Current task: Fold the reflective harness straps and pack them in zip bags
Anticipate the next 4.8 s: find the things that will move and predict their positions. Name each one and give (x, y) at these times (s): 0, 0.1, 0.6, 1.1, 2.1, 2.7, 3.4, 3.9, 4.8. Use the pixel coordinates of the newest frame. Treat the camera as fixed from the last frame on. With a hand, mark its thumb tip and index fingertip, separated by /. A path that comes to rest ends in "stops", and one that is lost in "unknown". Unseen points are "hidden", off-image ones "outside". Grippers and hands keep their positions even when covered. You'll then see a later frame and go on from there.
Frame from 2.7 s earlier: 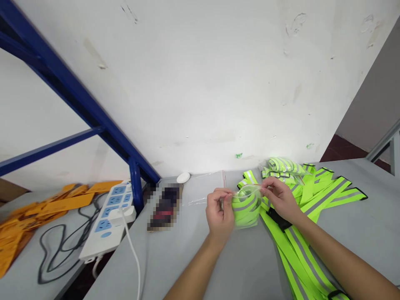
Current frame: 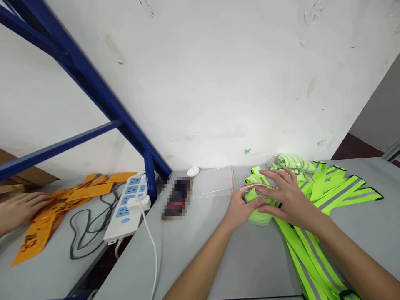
left hand: (266, 199)/(265, 187) (266, 198)/(265, 186) (261, 192)/(267, 189) (260, 197)/(268, 195) (249, 191)/(256, 191) (249, 189)/(247, 187) (261, 191)/(256, 188) (255, 187)/(262, 190) (268, 202)/(262, 190)
right hand: (261, 205)/(256, 191) (261, 204)/(256, 192) (258, 202)/(258, 204) (246, 198)/(246, 199) (251, 188)/(254, 194) (268, 195)/(268, 185) (272, 191)/(272, 192) (269, 197)/(267, 190) (268, 200)/(266, 192)

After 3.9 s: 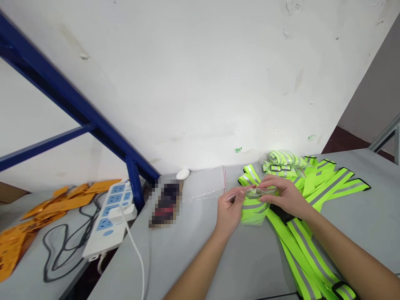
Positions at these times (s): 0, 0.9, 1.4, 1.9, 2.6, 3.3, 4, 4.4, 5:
left hand: (244, 188)/(253, 191) (259, 203)/(253, 190) (263, 209)/(257, 191) (263, 207)/(260, 193) (265, 208)/(263, 197) (258, 199)/(262, 195) (259, 201)/(261, 195) stops
right hand: (260, 198)/(258, 190) (259, 201)/(256, 193) (252, 217)/(256, 211) (264, 213)/(260, 201) (259, 221)/(252, 205) (269, 199)/(265, 186) (269, 197)/(270, 198) (271, 198)/(275, 201) (267, 198)/(267, 199)

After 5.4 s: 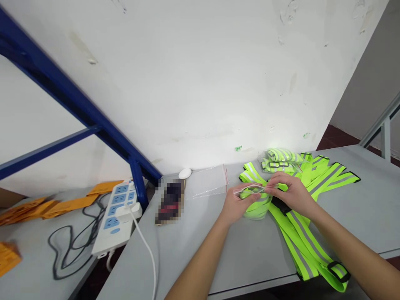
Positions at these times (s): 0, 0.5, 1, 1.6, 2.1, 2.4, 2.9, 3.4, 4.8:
zip bag with folded neon harness: (256, 203) (257, 206) (256, 208) (256, 209) (257, 208) (249, 196) (246, 194) (247, 194) (268, 167)
left hand: (262, 194)/(263, 188) (264, 197)/(265, 189) (266, 199)/(266, 194) (266, 201)/(264, 199) (263, 199)/(264, 196) (240, 176)/(239, 173) (255, 192)/(250, 179) (253, 193)/(249, 179) (269, 192)/(270, 181)
right hand: (264, 189)/(266, 190) (259, 190)/(262, 194) (255, 191)/(261, 196) (248, 190)/(252, 197) (244, 186)/(242, 184) (253, 178)/(254, 165) (249, 222)/(244, 196) (249, 220)/(245, 195) (283, 160)/(279, 161)

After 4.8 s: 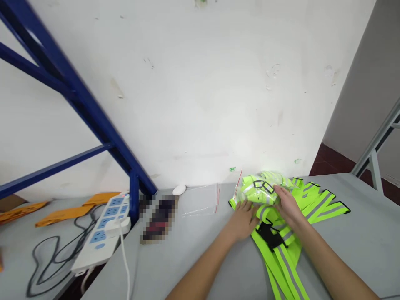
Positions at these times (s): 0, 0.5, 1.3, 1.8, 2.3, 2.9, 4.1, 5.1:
zip bag with folded neon harness: (258, 191) (239, 190) (240, 185) (239, 189) stops
zip bag with rolled neon harness: (276, 178) (276, 178) (273, 176) (256, 179) stops
neon reflective harness with black buckle: (284, 232) (284, 232) (284, 232) (284, 232) (279, 240) (277, 240) (279, 233) (286, 240)
left hand: (259, 217)/(261, 205) (243, 214)/(247, 210) (252, 196)/(253, 184) (260, 221)/(258, 215) (260, 202)/(259, 204) outside/(296, 295) (238, 211)/(242, 203) (233, 203)/(228, 200)
right hand: (273, 185)/(269, 185) (251, 189)/(250, 183) (278, 178)/(274, 174) (258, 192)/(253, 189) (262, 243)/(257, 215) (270, 219)/(265, 209) (317, 265)/(322, 266) (349, 299)/(348, 281)

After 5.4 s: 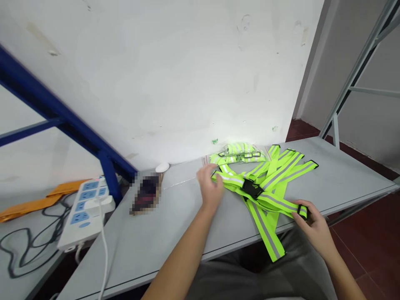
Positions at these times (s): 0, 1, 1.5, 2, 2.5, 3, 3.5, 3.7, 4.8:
neon reflective harness with black buckle: (258, 191) (268, 196) (254, 195) (254, 194) (253, 193) (248, 194) (248, 193) (248, 191) (251, 188)
left hand: (223, 177)/(221, 170) (257, 202)/(265, 196) (254, 213)/(257, 210) (254, 210)/(250, 195) (238, 196)/(234, 180) (226, 191)/(226, 178) (218, 180)/(216, 185) (220, 179)/(213, 178) (241, 181)/(239, 184)
right hand: (294, 214)/(294, 203) (289, 199)/(292, 201) (226, 188)/(228, 179) (248, 168)/(243, 170) (252, 204)/(252, 189) (248, 210)/(247, 199) (251, 207)/(246, 196) (256, 206)/(246, 197) (258, 203)/(247, 191)

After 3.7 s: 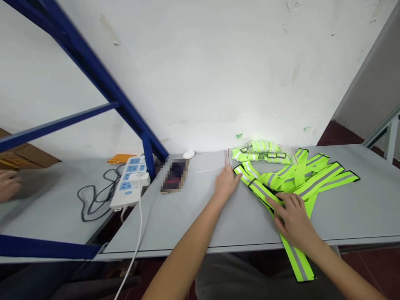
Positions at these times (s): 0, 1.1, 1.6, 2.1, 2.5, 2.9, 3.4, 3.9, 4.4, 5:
neon reflective harness with black buckle: (269, 193) (273, 190) (285, 195) (284, 198) (283, 197) (281, 196) (282, 193) (286, 199) (285, 196) (282, 189)
left hand: (240, 174)/(234, 172) (265, 182)/(262, 184) (279, 201)/(285, 199) (283, 215)/(284, 203) (275, 203)/(283, 199) (258, 195)/(275, 188) (268, 193)/(277, 187) (280, 211)/(281, 193) (280, 206)/(282, 193) (281, 201)/(281, 184)
right hand: (277, 211)/(266, 200) (279, 208)/(268, 193) (283, 208)/(279, 208) (291, 201)/(283, 197) (287, 217)/(278, 212) (281, 213)/(280, 210) (291, 207)/(286, 198) (292, 205)/(289, 197) (291, 207)/(286, 194) (285, 195)/(281, 185)

